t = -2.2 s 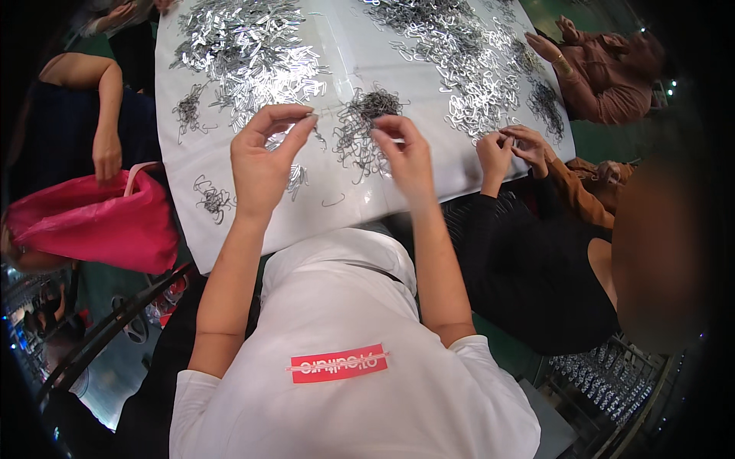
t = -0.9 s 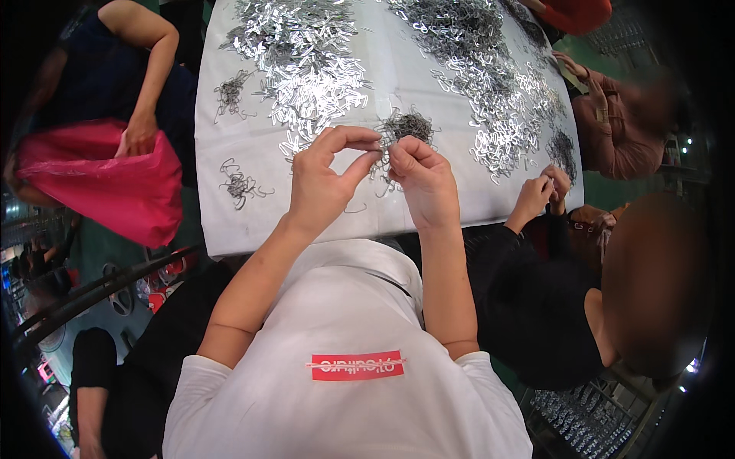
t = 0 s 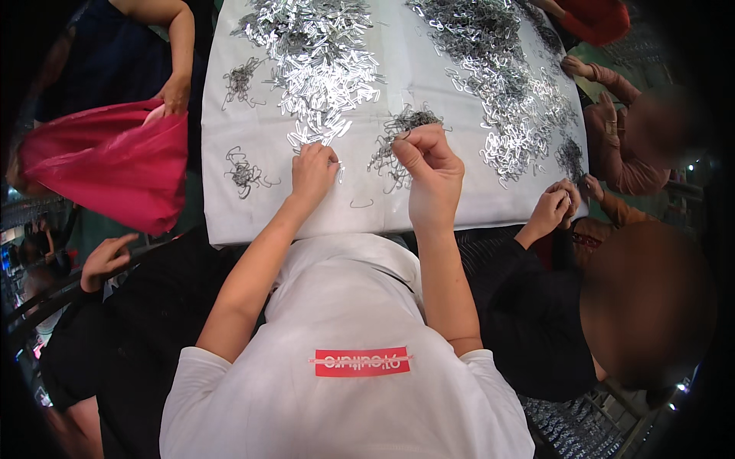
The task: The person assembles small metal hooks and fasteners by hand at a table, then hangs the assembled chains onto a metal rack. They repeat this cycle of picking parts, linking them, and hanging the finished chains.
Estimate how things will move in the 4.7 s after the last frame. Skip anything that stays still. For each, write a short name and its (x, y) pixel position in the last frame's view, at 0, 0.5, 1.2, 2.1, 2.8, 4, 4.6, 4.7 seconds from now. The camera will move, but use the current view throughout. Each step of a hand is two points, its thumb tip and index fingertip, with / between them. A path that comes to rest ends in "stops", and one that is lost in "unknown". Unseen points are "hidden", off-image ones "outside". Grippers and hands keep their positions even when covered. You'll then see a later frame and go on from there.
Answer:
chain of metal hooks and clips: (396, 143) (377, 151) (361, 117) (360, 134) (365, 126) (414, 280) (372, 292) (370, 285)
dark wire hook: hidden hidden hidden (414, 189) (406, 163) hidden hidden hidden
shiny metal clip: (339, 170) (393, 121) hidden hidden hidden hidden hidden hidden
shiny metal clip: hidden hidden hidden hidden hidden hidden (341, 174) (362, 209)
left hand: (339, 162)/(335, 155) (391, 118)/(388, 110) (360, 111)/(361, 99) (351, 115)/(349, 99) (364, 132)/(361, 119) (336, 163)/(333, 158) (343, 184)/(342, 173) (359, 216)/(360, 204)
right hand: (390, 147)/(399, 143) (380, 151)/(386, 146) (431, 175)/(431, 172) (416, 191)/(420, 191) (411, 148)/(405, 142) (424, 286)/(436, 280) (377, 294)/(378, 292) (375, 290)/(378, 286)

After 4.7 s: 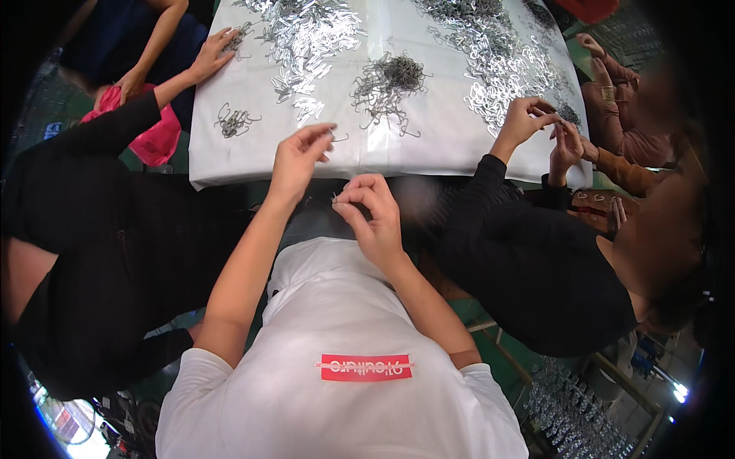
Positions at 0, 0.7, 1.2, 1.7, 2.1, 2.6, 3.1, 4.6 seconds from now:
chain of metal hooks and clips: (333, 200) (347, 191) (340, 187) (340, 191) (349, 188) (344, 183) (346, 181) (332, 175)
dark wire hook: hidden hidden (408, 131) (379, 147) (358, 174) hidden hidden hidden
left hand: (329, 137)/(332, 129) (336, 193)/(340, 182) (334, 193)/(336, 183) (336, 195)/(339, 184) (342, 192)/(336, 174) (309, 134)/(306, 128) (301, 117)/(301, 110) (325, 182)/(329, 173)
right hand: (338, 206)/(341, 201) (346, 202)/(349, 193) (411, 130)/(416, 136) (376, 153)/(375, 155) (356, 182)/(357, 182) (358, 188)/(358, 183) (349, 187)/(351, 180) (371, 106)/(372, 103)

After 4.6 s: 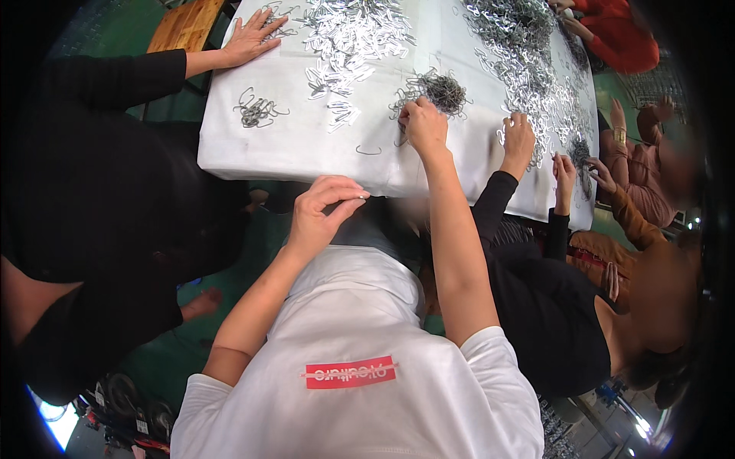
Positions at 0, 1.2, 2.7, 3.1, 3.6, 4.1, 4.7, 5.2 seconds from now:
chain of metal hooks and clips: (365, 197) (379, 193) (370, 196) (366, 189) (369, 188) (369, 187) (383, 196) (381, 199)
dark wire hook: (402, 117) (393, 181) hidden hidden hidden hidden hidden hidden
dark wire hook: hidden hidden hidden hidden (390, 116) (390, 150) (392, 185) hidden
left hand: (356, 202)/(363, 195) (371, 198)/(378, 187) (367, 188)/(367, 181) (361, 193)/(361, 185) (363, 191)/(364, 184) (364, 191)/(367, 183) (375, 198)/(381, 184) (342, 115)/(336, 112)
right hand: (403, 118)/(405, 115) (391, 190)/(391, 188) (372, 199)/(377, 193) (402, 164)/(405, 157) (393, 113)/(399, 113) (394, 148)/(392, 148) (389, 194)/(393, 191) (382, 205)/(387, 200)

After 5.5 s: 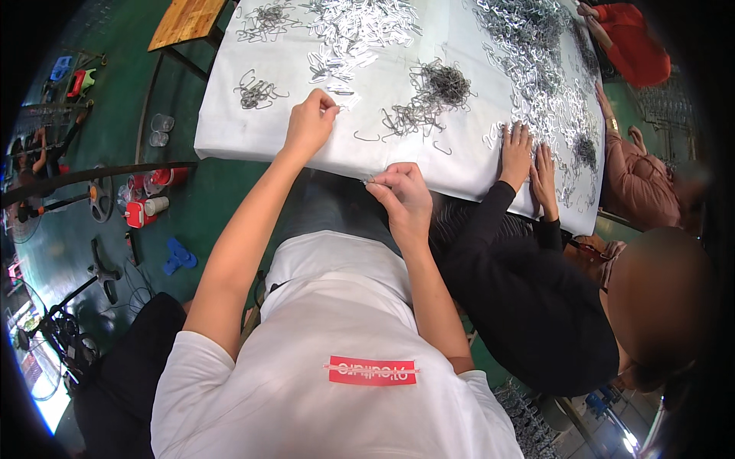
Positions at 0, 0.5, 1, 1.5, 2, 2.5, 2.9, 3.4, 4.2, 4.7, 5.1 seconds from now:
chain of metal hooks and clips: (367, 182) (358, 182) (358, 179) (352, 172) (357, 176) (360, 179) (361, 180) (371, 180) (366, 184) (362, 176) (362, 178)
dark wire hook: hidden hidden hidden hidden hidden (414, 111) (409, 117) (384, 166) hidden hidden hidden
shiny metal clip: (338, 108) (364, 165) hidden hidden hidden hidden hidden hidden hidden hidden hidden
shiny metal clip: hidden hidden hidden hidden hidden hidden hidden hidden (341, 100) (364, 157) hidden
left hand: (338, 110)/(331, 108) (360, 168)/(362, 163) (353, 173)/(354, 168) (345, 174)/(346, 166) (353, 181)/(354, 172) (356, 184)/(357, 176) (358, 182)/(360, 176) (362, 182)/(364, 165) (342, 107)/(338, 105) (361, 160)/(362, 152) (357, 178)/(358, 169)
right hand: (369, 187)/(374, 181) (362, 187)/(368, 180) (356, 188)/(363, 181) (357, 186)/(362, 174) (418, 112)/(418, 109) (417, 114)/(419, 108) (415, 112)/(412, 113) (383, 172)/(382, 169) (371, 188)/(375, 185) (368, 179)/(372, 176) (370, 185)/(374, 177)

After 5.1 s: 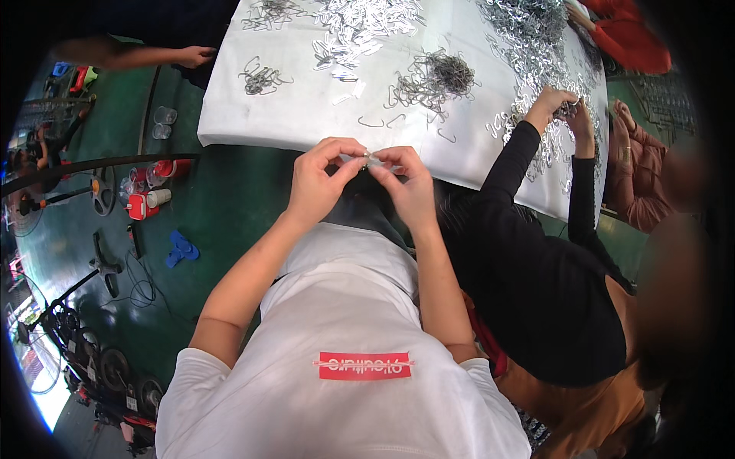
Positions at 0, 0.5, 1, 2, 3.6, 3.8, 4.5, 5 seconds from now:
chain of metal hooks and clips: (366, 162) (366, 167) (371, 165) (357, 177) (360, 178) (362, 171) (370, 171) (372, 170)
dark wire hook: hidden (386, 95) (383, 152) hidden hidden hidden hidden hidden
dark wire hook: hidden hidden hidden hidden (396, 127) (386, 138) hidden hidden
left hand: (361, 161)/(362, 152) (361, 169)/(362, 163) (361, 169)/(364, 159) (345, 95)/(345, 91) (355, 181)/(355, 174) (355, 175)/(357, 168) (360, 176)/(362, 163) (361, 92)/(355, 88)
right hand: (374, 169)/(378, 162) (385, 95)/(396, 96) (384, 158)/(382, 157) (364, 179)/(367, 175) (398, 117)/(397, 120) (388, 142)/(383, 139) (375, 170)/(378, 169) (377, 175)/(382, 173)

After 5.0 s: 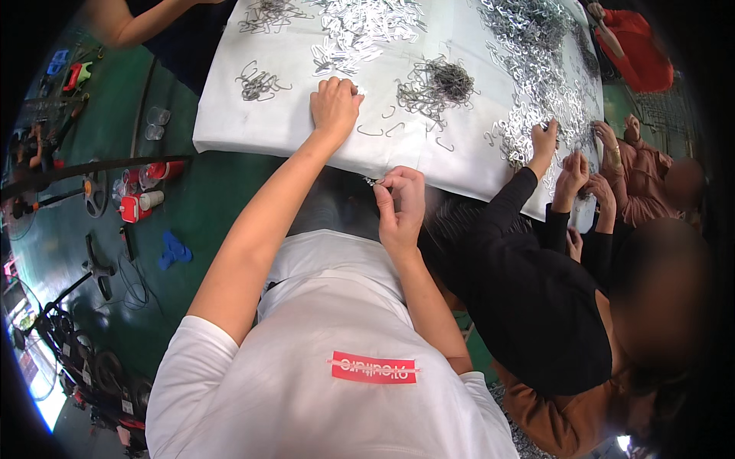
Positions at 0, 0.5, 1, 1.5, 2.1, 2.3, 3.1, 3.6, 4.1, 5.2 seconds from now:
dark wire hook: hidden hidden hidden hidden hidden (435, 124) (405, 167) (393, 180) hidden hidden
shiny metal clip: hidden (360, 95) (377, 147) (375, 169) hidden hidden hidden hidden hidden hidden
shiny metal clip: hidden hidden hidden hidden hidden hidden hidden hidden (363, 97) (372, 168)
left hand: (359, 98)/(353, 94) (359, 99)/(356, 92) (372, 154)/(372, 147) (366, 174)/(368, 168) (361, 188)/(364, 180) (364, 188)/(367, 181) (372, 189)/(376, 178) (375, 189)/(379, 172) (362, 102)/(359, 98) (363, 174)/(368, 167)
right hand: (377, 186)/(382, 184) (369, 184)/(374, 181) (375, 186)/(380, 183) (366, 188)/(374, 180) (437, 124)/(442, 122) (437, 121)/(443, 122) (400, 178)/(396, 175) (391, 185)/(395, 183) (377, 198)/(380, 194) (365, 189)/(370, 186)

